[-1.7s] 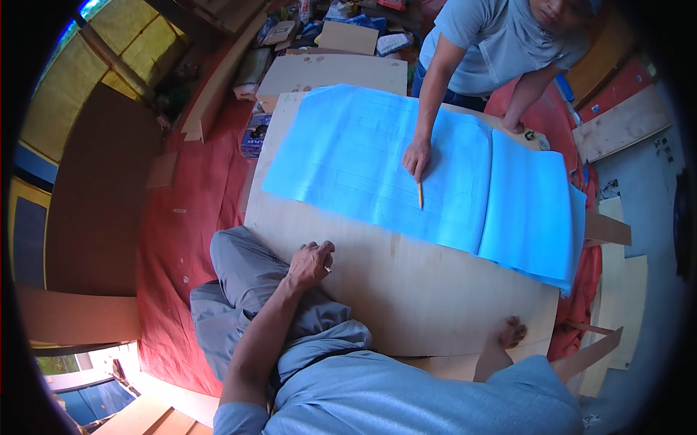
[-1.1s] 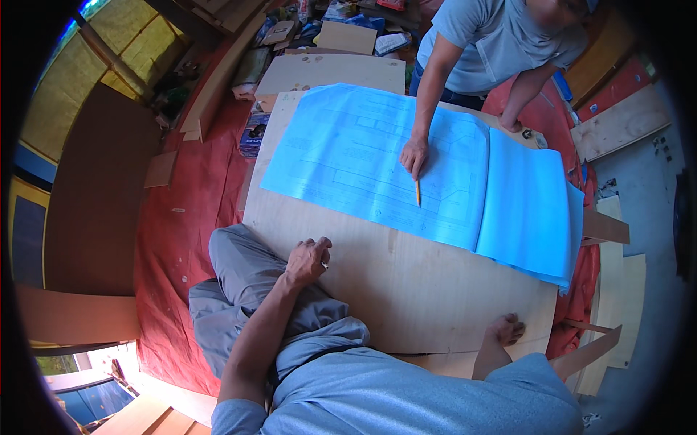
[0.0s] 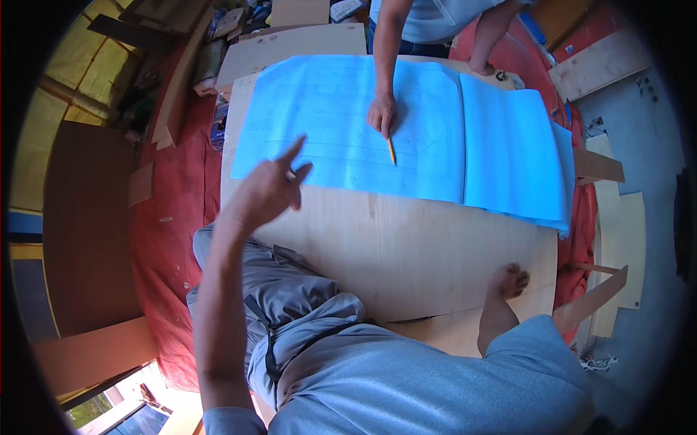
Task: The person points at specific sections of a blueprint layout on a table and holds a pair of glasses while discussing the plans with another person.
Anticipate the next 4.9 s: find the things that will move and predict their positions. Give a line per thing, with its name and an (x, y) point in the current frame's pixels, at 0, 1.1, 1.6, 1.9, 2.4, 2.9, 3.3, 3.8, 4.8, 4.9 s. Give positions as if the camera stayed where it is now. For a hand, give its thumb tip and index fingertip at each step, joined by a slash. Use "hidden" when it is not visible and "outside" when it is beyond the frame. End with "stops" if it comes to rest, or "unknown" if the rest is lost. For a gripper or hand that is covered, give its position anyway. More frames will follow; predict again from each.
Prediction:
slim pen with silver tip: (291, 174) (285, 235) (285, 237) (284, 236) (279, 238) (279, 237) (280, 236) (276, 234) stops
left hand: (309, 171)/(302, 140) (284, 235)/(286, 228) (282, 238)/(286, 232) (292, 233)/(285, 235) (284, 236)/(282, 233) (282, 240)/(284, 233) (289, 234)/(282, 233) (283, 232)/(282, 229) (276, 227)/(279, 226) (277, 227)/(279, 225)

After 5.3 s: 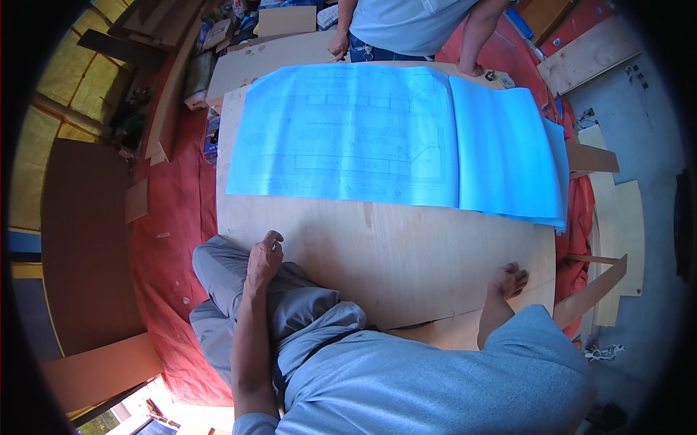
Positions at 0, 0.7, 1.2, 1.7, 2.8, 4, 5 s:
left hand: (276, 243)/(279, 239) (285, 241)/(280, 243) (290, 243)/(281, 243) (291, 242)/(281, 242) (283, 248)/(282, 240) stops

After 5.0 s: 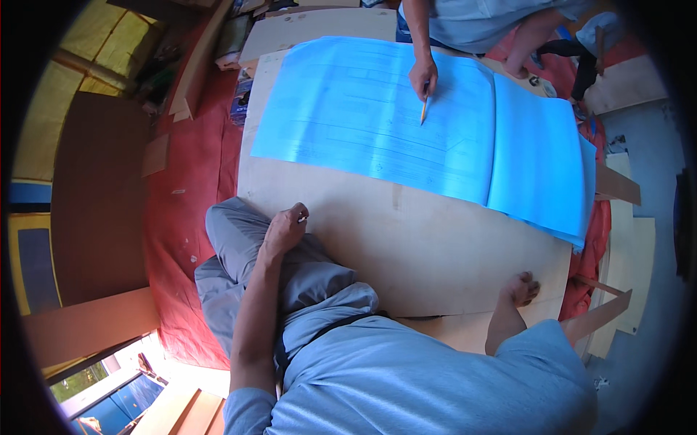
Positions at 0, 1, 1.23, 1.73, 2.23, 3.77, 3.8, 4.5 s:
black-framed glasses: hidden hidden hidden hidden hidden (321, 235) (323, 220) (270, 188)
slim pen with silver tip: (301, 217) (309, 215) (300, 222) (259, 253) (130, 368) (218, 326) (217, 311) (248, 214)
left hand: (304, 218)/(306, 213) (308, 217)/(310, 213) (302, 211)/(304, 208) (104, 417)/(162, 399) unknown

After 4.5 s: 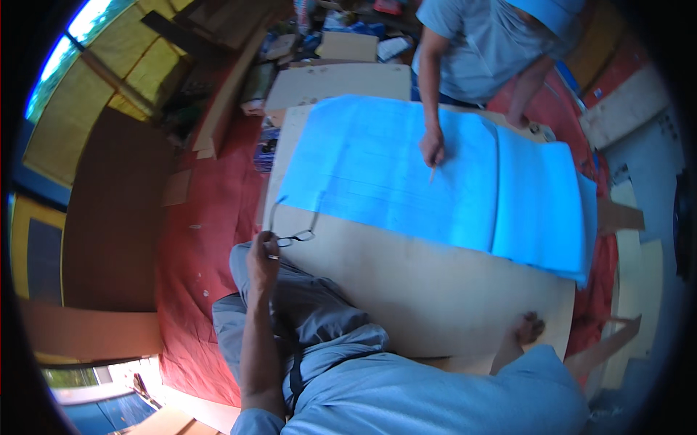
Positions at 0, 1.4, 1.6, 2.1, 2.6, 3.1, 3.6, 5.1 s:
black-framed glasses: (294, 235) (284, 247) (284, 248) (283, 249) (283, 248) (279, 251) (281, 242) (282, 231)
left hand: (275, 239)/(271, 235) (273, 249)/(266, 250) unknown
right hand: (533, 315)/(542, 319) (534, 314)/(544, 322) (534, 314)/(543, 322) (533, 314)/(543, 321) (533, 313)/(543, 321) (532, 313)/(542, 321) (530, 316)/(538, 323) (522, 292)/(531, 290)

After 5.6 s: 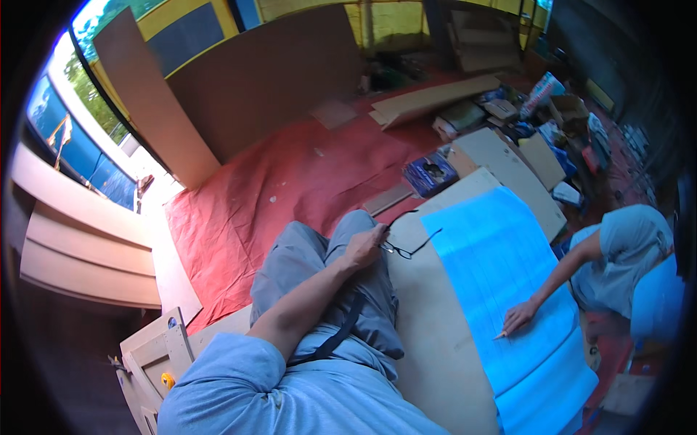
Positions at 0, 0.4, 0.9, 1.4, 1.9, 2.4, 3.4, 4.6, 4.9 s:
black-framed glasses: (400, 248) (400, 242) (391, 192) (362, 206) (318, 200) (315, 212) (322, 216) (323, 221) (315, 224)
left hand: (385, 237)/(384, 230) (384, 223)/(386, 213) (388, 173)/(393, 165) (353, 199)/(355, 197) (310, 201)/(315, 199) (300, 207)/(305, 207) (305, 212)/(306, 214) stops
right hand: (487, 421)/(493, 424) (487, 427)/(490, 431) outside (409, 332)/(417, 325) (443, 294)/(467, 296) (453, 307)/(481, 313) (339, 269)/(361, 248) (337, 261)/(356, 240) (336, 260)/(356, 241)

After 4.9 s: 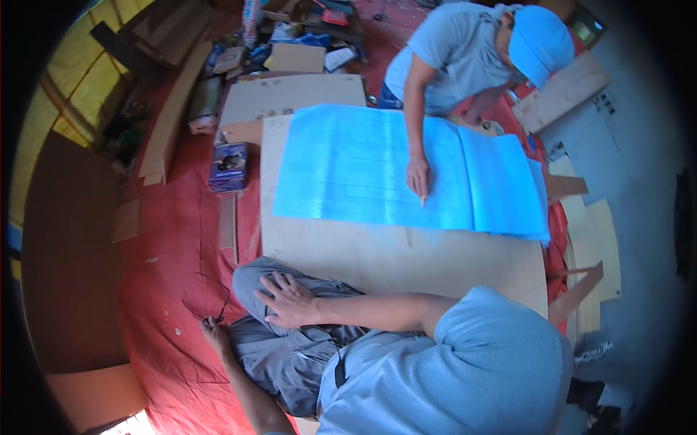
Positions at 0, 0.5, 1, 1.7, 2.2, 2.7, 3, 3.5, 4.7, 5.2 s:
black-framed glasses: (222, 309) (221, 304) (218, 307) (224, 302) (219, 303) (220, 302) (222, 297) (220, 311) (223, 303) (204, 319)
slim pen with silver tip: hidden hidden hidden hidden hidden hidden hidden hidden (239, 264) (224, 13)
left hand: (209, 316)/(212, 317) (208, 312)/(211, 313) (205, 313)/(209, 315) (210, 313)/(213, 314) (208, 310)/(211, 311) (206, 314)/(210, 315) (207, 309)/(209, 310) (210, 312)/(214, 313) (218, 316)/(221, 316) (199, 330)/(202, 329)
right hand: (271, 317)/(261, 288) (268, 308)/(259, 292) (265, 318)/(254, 299) (261, 350)/(260, 338) (261, 341)/(263, 334) (260, 338)/(263, 331) (259, 339)/(262, 332) (262, 335)/(263, 328) (237, 263)/(237, 267) (221, 20)/(219, 26)

